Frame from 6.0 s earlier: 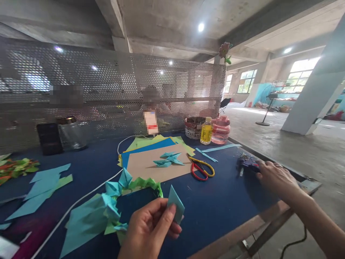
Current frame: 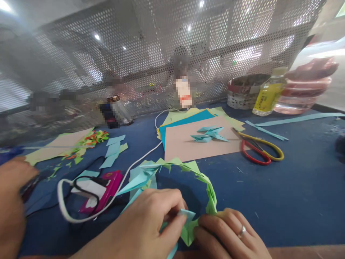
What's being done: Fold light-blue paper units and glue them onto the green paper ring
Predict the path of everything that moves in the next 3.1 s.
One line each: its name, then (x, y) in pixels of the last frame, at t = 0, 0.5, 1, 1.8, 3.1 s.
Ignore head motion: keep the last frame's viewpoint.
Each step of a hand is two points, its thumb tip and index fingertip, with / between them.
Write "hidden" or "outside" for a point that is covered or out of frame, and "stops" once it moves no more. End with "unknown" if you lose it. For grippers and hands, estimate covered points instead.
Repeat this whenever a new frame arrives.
folded light-blue paper unit: (184, 217) (182, 215) (184, 218) (186, 219) (191, 226)
left hand: (182, 211)/(184, 222) (180, 210)/(187, 218) (185, 214)/(190, 228) (189, 215)/(189, 237) (202, 234)/(204, 205)

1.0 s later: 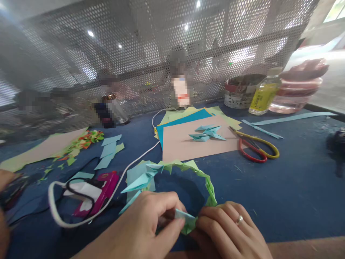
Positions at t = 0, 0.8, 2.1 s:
folded light-blue paper unit: (184, 217) (185, 218) (191, 226)
left hand: (184, 213)/(190, 228) (188, 214)/(189, 236) (202, 234)/(204, 204)
right hand: (200, 225)/(195, 224) (200, 220)/(200, 225) (198, 218)/(198, 220)

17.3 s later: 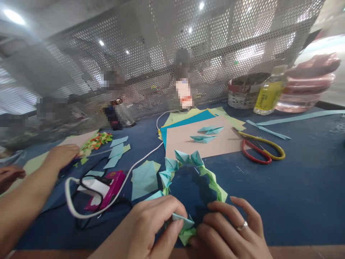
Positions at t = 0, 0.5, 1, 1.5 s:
folded light-blue paper unit: (183, 222) (184, 224) (184, 228) (184, 235)
left hand: (179, 216)/(187, 227) (176, 220)/(188, 227) (172, 224)/(188, 229) (161, 237)/(187, 229)
right hand: (209, 225)/(202, 234) (203, 225)/(201, 231) (201, 227)/(200, 232) (207, 226)/(200, 231)

